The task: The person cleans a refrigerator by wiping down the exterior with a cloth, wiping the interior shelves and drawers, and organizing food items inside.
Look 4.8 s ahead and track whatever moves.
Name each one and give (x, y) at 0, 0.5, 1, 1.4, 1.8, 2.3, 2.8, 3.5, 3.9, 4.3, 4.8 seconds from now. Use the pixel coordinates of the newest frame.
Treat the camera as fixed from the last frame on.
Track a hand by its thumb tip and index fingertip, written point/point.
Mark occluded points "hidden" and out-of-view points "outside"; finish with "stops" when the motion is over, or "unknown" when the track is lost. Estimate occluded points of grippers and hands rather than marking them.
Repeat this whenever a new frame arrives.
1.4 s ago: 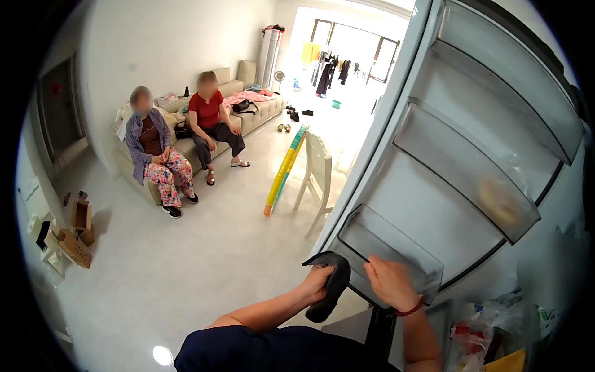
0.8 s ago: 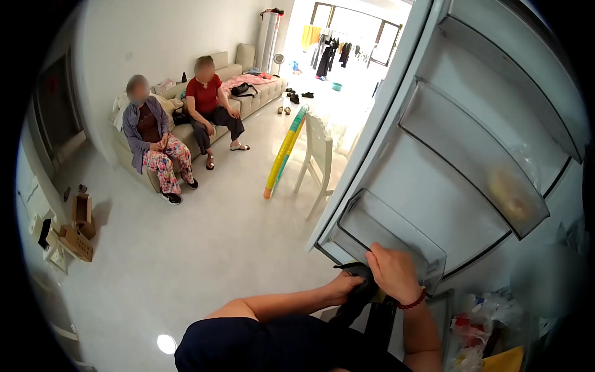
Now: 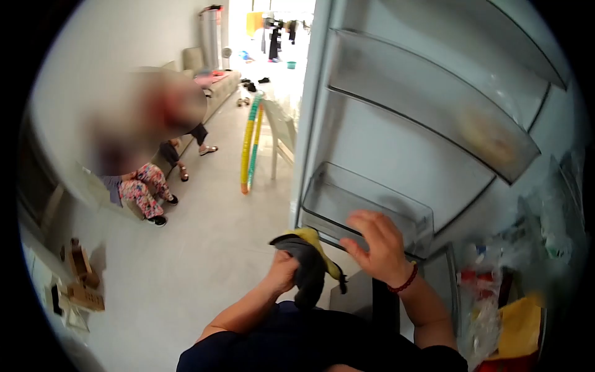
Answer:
gray and yellow cloth: (308, 260) (374, 243) (341, 188) (330, 188) (338, 214) (328, 187) (325, 208) (349, 195) (326, 203) (334, 218) (331, 213)
left hand: (305, 256)/(308, 242) (324, 272)/(330, 241) (312, 205)/(300, 182) (313, 206)/(311, 188) (310, 207)/(307, 189) (316, 204)/(307, 183) (315, 206)/(308, 187) (291, 199)/(305, 182) (298, 213)/(304, 198) (299, 215)/(305, 200) (297, 219)/(305, 200)
right hand: (342, 243)/(351, 224) (404, 238)/(398, 209) (344, 207)/(348, 168) (335, 210)/(328, 174) (340, 220)/(336, 204) (328, 196)/(322, 166) (327, 208)/(320, 193) (346, 192)/(343, 178) (323, 204)/(316, 195) (326, 215)/(317, 215) (324, 213)/(314, 208)

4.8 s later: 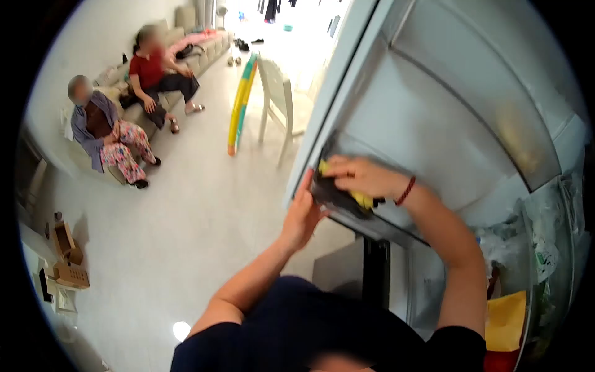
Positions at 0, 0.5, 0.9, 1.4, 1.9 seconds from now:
gray and yellow cloth: (344, 189) (362, 185) (354, 177) stops
left hand: (307, 193)/(313, 170) (310, 189)/(311, 167) (337, 177)/(347, 171) (336, 178)/(343, 172) (333, 175)/(341, 172)
right hand: (337, 188)/(325, 181) (364, 184)/(346, 182) (344, 186)/(335, 166) (349, 183)/(335, 166) (349, 183)/(335, 166)

